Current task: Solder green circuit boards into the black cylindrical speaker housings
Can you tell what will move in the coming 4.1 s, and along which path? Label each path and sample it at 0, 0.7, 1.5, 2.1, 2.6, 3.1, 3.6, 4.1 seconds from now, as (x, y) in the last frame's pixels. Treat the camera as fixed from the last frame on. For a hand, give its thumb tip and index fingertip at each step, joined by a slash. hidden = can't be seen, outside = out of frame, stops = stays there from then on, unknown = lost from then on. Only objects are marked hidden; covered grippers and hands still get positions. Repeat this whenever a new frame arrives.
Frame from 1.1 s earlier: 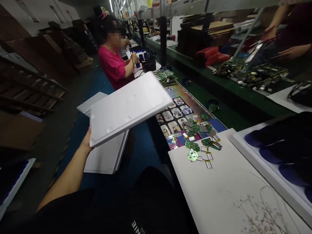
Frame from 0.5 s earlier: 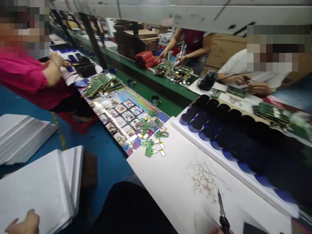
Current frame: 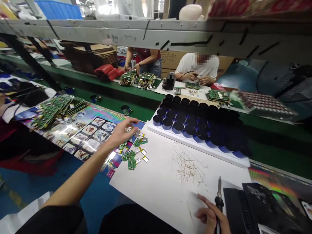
black soldering iron: (219, 201) (208, 197) (207, 193) (205, 190) (199, 190) (187, 187) (197, 183) (196, 183)
black cylindrical speaker housing: (157, 120) (174, 176) (175, 177) (182, 183) (176, 178) (176, 182) stops
round green circuit board with battery: hidden hidden (146, 144) (184, 189) (183, 185) (175, 187) (178, 185) (178, 186)
left hand: (137, 128)/(137, 122) (174, 188)/(177, 170) (153, 148)/(149, 144) (187, 182)/(183, 173) (174, 179)/(175, 180) (176, 179)/(173, 180) (177, 185)/(175, 185) (177, 185)/(176, 185)
right hand: (208, 207)/(203, 199) (190, 198)/(195, 189) (185, 194)/(194, 187) (183, 197)/(195, 183) (184, 195)/(188, 181) (177, 194)/(177, 182) (182, 187)/(188, 181) (180, 186)/(188, 181)

